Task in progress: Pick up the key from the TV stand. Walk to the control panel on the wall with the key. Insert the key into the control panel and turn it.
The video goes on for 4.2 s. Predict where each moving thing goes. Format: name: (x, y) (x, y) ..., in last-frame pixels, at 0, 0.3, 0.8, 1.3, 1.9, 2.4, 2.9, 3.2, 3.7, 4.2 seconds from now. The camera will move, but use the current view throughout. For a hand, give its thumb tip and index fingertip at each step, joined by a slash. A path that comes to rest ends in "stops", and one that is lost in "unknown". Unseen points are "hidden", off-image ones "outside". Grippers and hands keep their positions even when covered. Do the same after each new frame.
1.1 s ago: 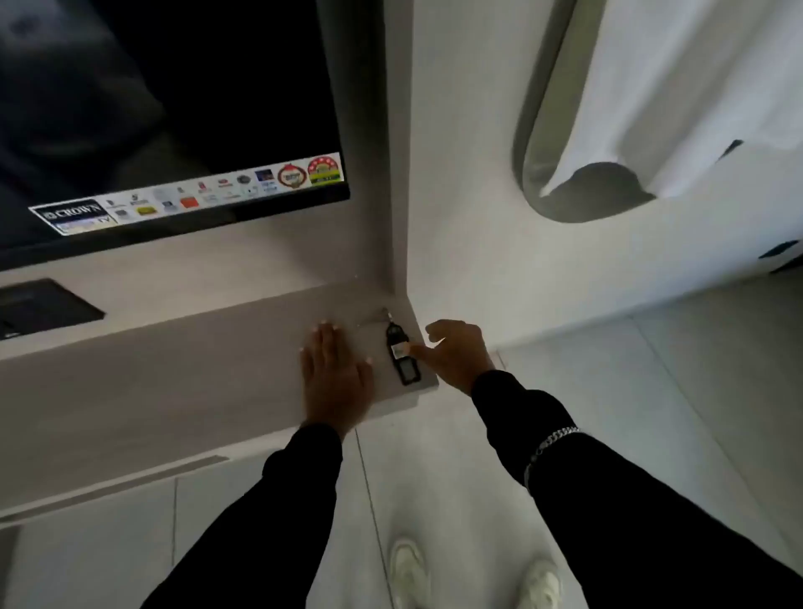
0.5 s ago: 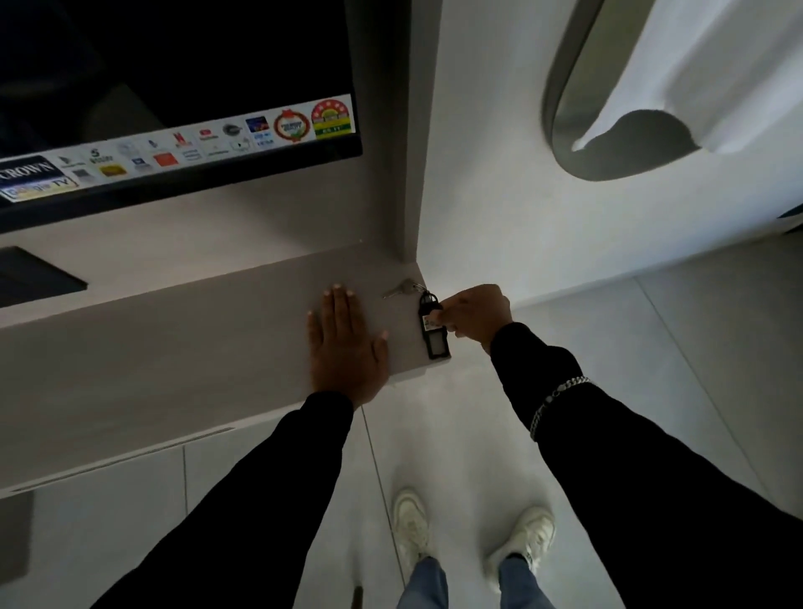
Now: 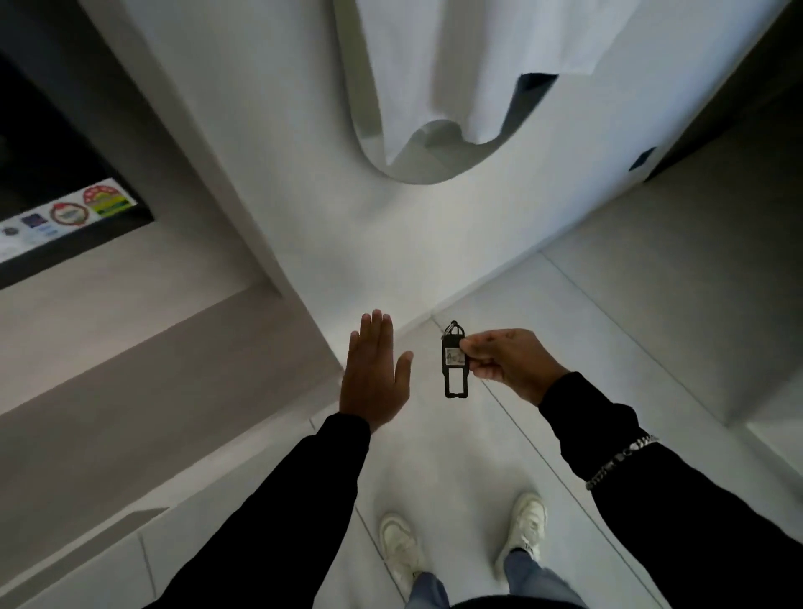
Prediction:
key with black fob: (454, 358) (624, 352) outside outside outside outside outside outside outside outside
left hand: (409, 354)/(387, 319) (564, 330)/(540, 286) outside/(782, 204) outside outside outside outside outside outside outside
right hand: (467, 346)/(466, 348) (626, 341)/(625, 344) outside outside outside outside outside outside outside outside

